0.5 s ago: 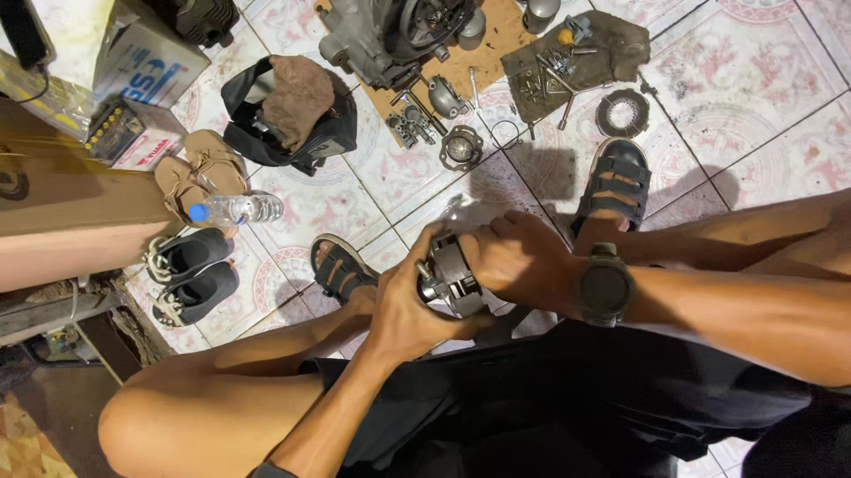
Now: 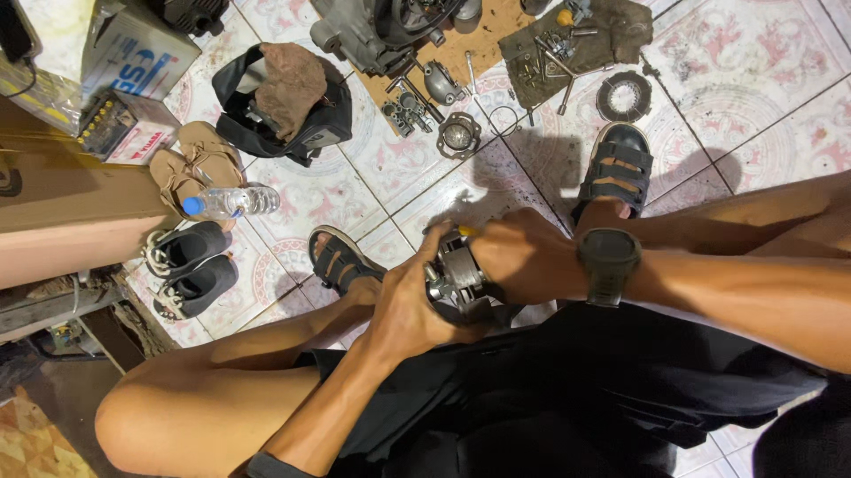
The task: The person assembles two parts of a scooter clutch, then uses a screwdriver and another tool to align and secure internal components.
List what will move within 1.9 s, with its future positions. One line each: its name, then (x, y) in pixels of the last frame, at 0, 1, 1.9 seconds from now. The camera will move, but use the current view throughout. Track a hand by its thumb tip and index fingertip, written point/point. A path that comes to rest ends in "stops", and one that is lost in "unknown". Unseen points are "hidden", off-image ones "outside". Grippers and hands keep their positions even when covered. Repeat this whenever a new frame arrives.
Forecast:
round metal clutch assembly: (457, 272) (482, 306) (452, 278)
left hand: (491, 325)/(452, 228) (460, 299)/(490, 266) (490, 331)/(453, 233)
right hand: (483, 283)/(496, 282) (509, 334)/(536, 341) (478, 276)/(493, 288)

